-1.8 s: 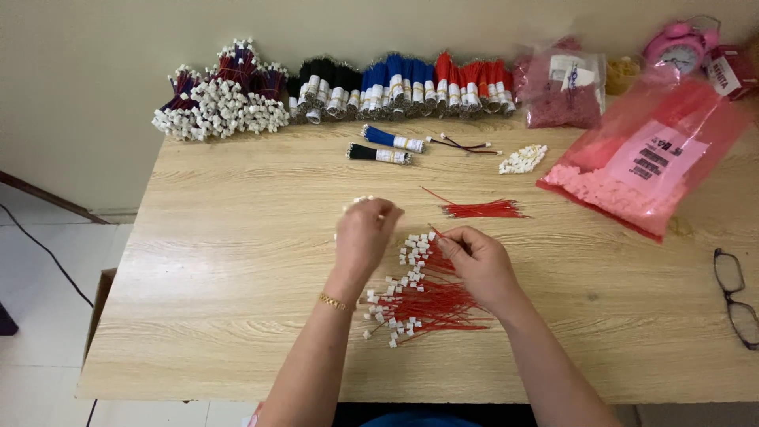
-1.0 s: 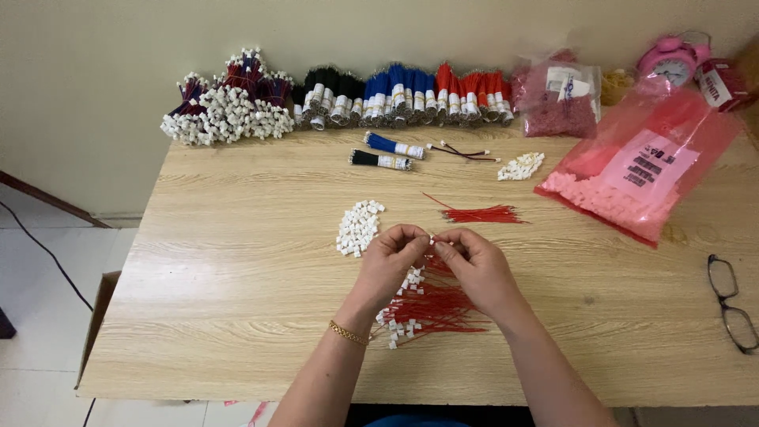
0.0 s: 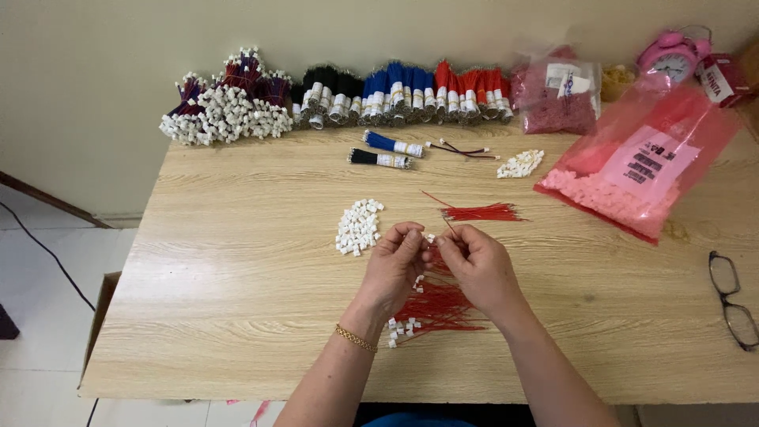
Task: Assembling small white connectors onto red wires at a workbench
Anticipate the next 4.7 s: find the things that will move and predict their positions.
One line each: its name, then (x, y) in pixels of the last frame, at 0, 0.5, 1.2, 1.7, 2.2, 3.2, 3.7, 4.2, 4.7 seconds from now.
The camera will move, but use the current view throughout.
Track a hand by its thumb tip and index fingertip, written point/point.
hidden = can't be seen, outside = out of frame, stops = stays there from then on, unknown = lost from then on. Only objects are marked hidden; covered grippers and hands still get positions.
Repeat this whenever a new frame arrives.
red wire: (454, 232) (454, 232) (442, 237) (450, 236) (445, 237) (441, 242) stops
small white connector: hidden hidden hidden hidden (378, 209) (428, 241) stops
left hand: (416, 232)/(420, 229) (421, 240)/(420, 233) (425, 245)/(429, 235) (382, 213)/(381, 199) (382, 211)/(379, 206) (418, 236)/(418, 231) (418, 238)/(423, 231) (421, 243)/(427, 234) (423, 245)/(428, 236)
right hand: (439, 240)/(438, 247) (439, 243)/(441, 248) (435, 247)/(439, 247) (446, 241)/(443, 243) (442, 239)/(440, 241) (442, 246)/(439, 243) (430, 253)/(432, 252) (439, 251)/(442, 253) (437, 251)/(440, 252)

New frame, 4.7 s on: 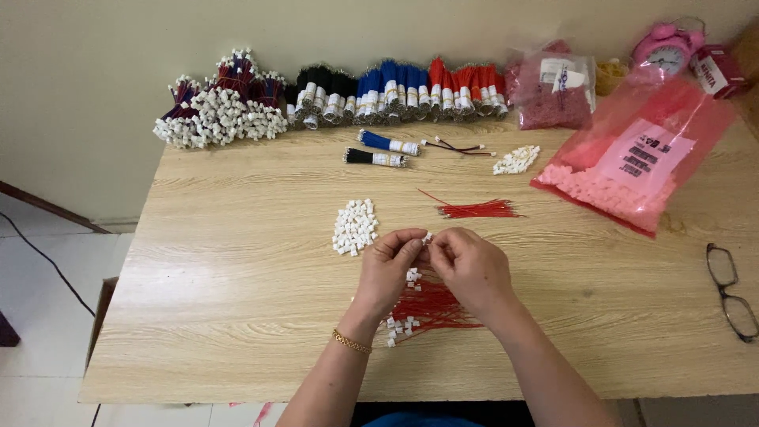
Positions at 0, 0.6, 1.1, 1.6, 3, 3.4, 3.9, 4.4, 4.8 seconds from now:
bundle of red wires: (477, 210) (477, 210) (477, 210) (478, 201) (474, 198) (470, 188) (451, 206) (455, 209) (456, 212)
left hand: (418, 241)/(424, 232) (422, 247)/(426, 240) (401, 247)/(410, 240) (399, 264)/(402, 259) (402, 277)/(412, 269) (382, 203)/(390, 184) (407, 191)/(418, 179) (378, 210)/(365, 200) (373, 210)/(367, 201)
right hand: (433, 247)/(436, 248) (432, 248)/(430, 244) (458, 245)/(446, 238) (428, 194)/(439, 196) (470, 206)/(474, 210) (469, 194)/(460, 199) (453, 207)/(440, 207) (440, 213)/(439, 218) (441, 214)/(439, 226)

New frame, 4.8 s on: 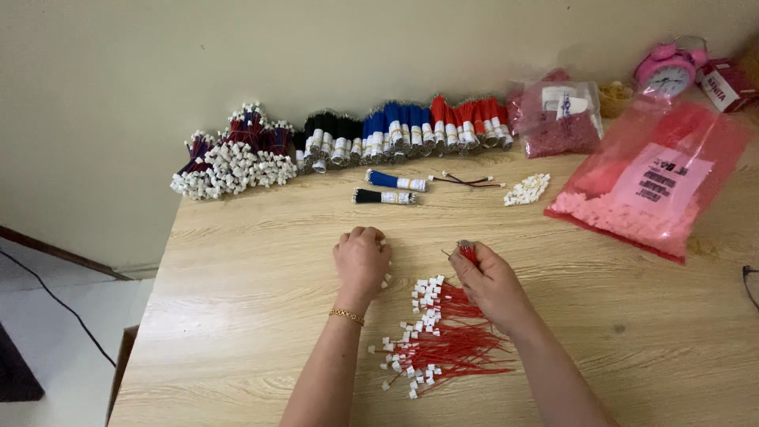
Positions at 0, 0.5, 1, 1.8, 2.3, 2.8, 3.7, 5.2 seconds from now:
bundle of red wires: (470, 256) (470, 264) (469, 280) (466, 286) (464, 288) (458, 290) (489, 263) (469, 278)
left hand: (385, 249)/(379, 241) (399, 257)/(400, 245) (423, 273)/(426, 272) (423, 281)/(428, 274) (425, 284)/(431, 275) (429, 285)/(435, 277) (392, 270)/(389, 255) (430, 278)/(435, 268)
right hand: (455, 255)/(454, 268) (450, 265)/(450, 268) (448, 278)/(450, 278) (440, 291)/(445, 288) (447, 288)/(453, 286) (446, 291)/(450, 288) (480, 262)/(479, 262) (451, 282)/(451, 285)

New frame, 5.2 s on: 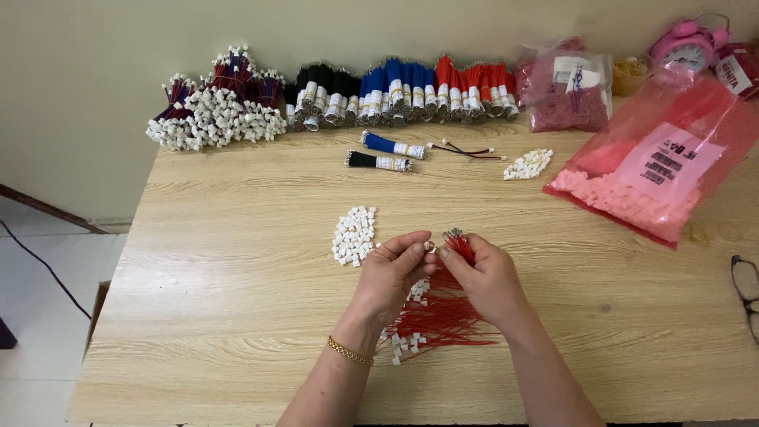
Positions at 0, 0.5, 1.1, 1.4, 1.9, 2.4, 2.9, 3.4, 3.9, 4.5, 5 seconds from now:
bundle of red wires: (463, 249) (458, 253) (455, 254) (450, 249) (487, 232) (472, 238) (469, 247) (464, 253) (458, 256) (463, 256) (465, 255)
left hand: (422, 247)/(428, 237) (423, 249)/(428, 238) (429, 253)/(434, 245) (424, 251)/(426, 243) (377, 212)/(371, 208) (423, 226)/(421, 226) (428, 249)/(431, 235) (427, 247)/(432, 237) (428, 249)/(434, 240) (437, 251)/(441, 249) (425, 250)/(430, 242)
right hand: (445, 252)/(443, 255) (439, 257)/(440, 264) (437, 255)/(447, 268) (439, 245)/(441, 260) (477, 227)/(473, 223) (454, 237)/(452, 243) (447, 251)/(449, 250) (443, 252)/(449, 254) (446, 261)/(452, 260) (445, 256)/(451, 255) (446, 254)/(451, 257)

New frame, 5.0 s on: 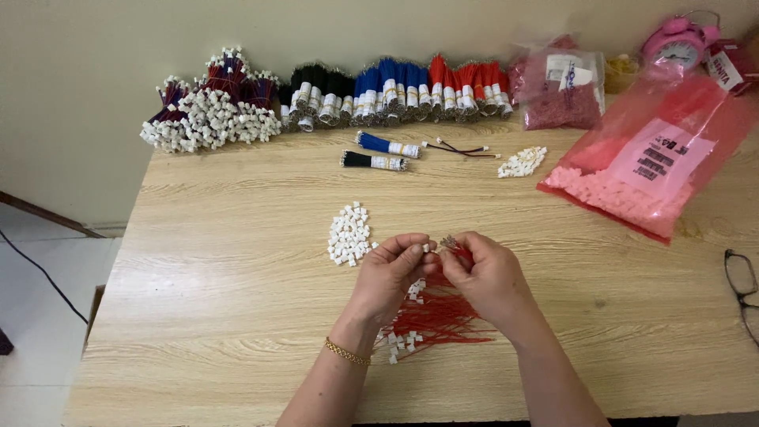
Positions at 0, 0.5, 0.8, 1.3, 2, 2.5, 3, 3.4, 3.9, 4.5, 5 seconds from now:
bundle of red wires: (460, 253) (453, 254) (451, 255) (510, 223) (461, 237) (460, 245) (465, 243) (463, 245) stops
small white connector: hidden hidden hidden hidden (369, 219) (436, 242) (433, 241) (427, 239) stops
left hand: (420, 248)/(425, 240) (426, 251)/(432, 244) (427, 248)/(432, 243) (390, 228)/(391, 213) (383, 218)/(378, 215) (438, 241)/(440, 238) (429, 240)/(436, 235) (424, 244)/(428, 230) (424, 247)/(427, 232) (430, 250)/(433, 236) (422, 251)/(425, 240)
right hand: (441, 252)/(446, 254) (442, 260)/(446, 258) (434, 258)/(441, 259) (499, 221)/(491, 219) (445, 241)/(446, 255) (444, 248)/(442, 251) (445, 246)/(445, 245) (442, 246)/(441, 252) (439, 249)/(445, 255) stops

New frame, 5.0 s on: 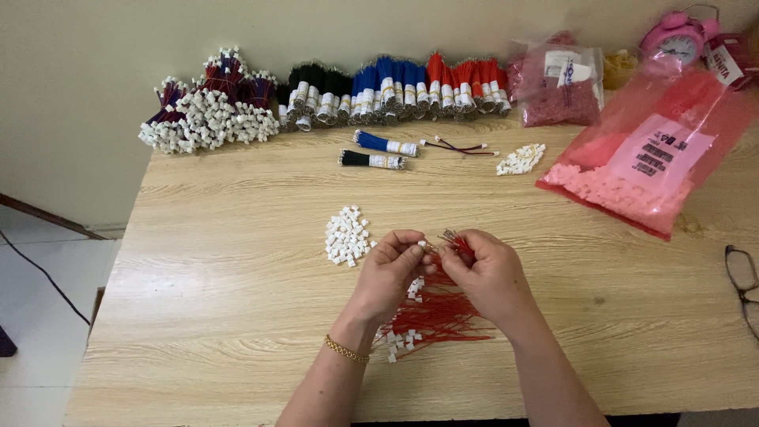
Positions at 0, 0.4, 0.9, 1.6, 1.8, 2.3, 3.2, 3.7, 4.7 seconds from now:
bundle of red wires: (459, 248) (455, 249) (453, 248) (451, 247) (449, 248) (506, 223) (459, 241) (463, 242) (453, 244)
left hand: (419, 250)/(423, 238) (420, 250)/(428, 239) (423, 247)/(430, 237) (423, 245)/(428, 236) (428, 246)/(433, 239) (409, 241)/(409, 225) (432, 245)/(432, 237) stops
right hand: (439, 248)/(446, 252) (438, 251)/(446, 256) (441, 252)/(450, 251) (442, 251)/(449, 246) (438, 253)/(443, 249) (492, 221)/(481, 224) (445, 241)/(443, 246) (446, 246)/(446, 245) (439, 248)/(448, 257)

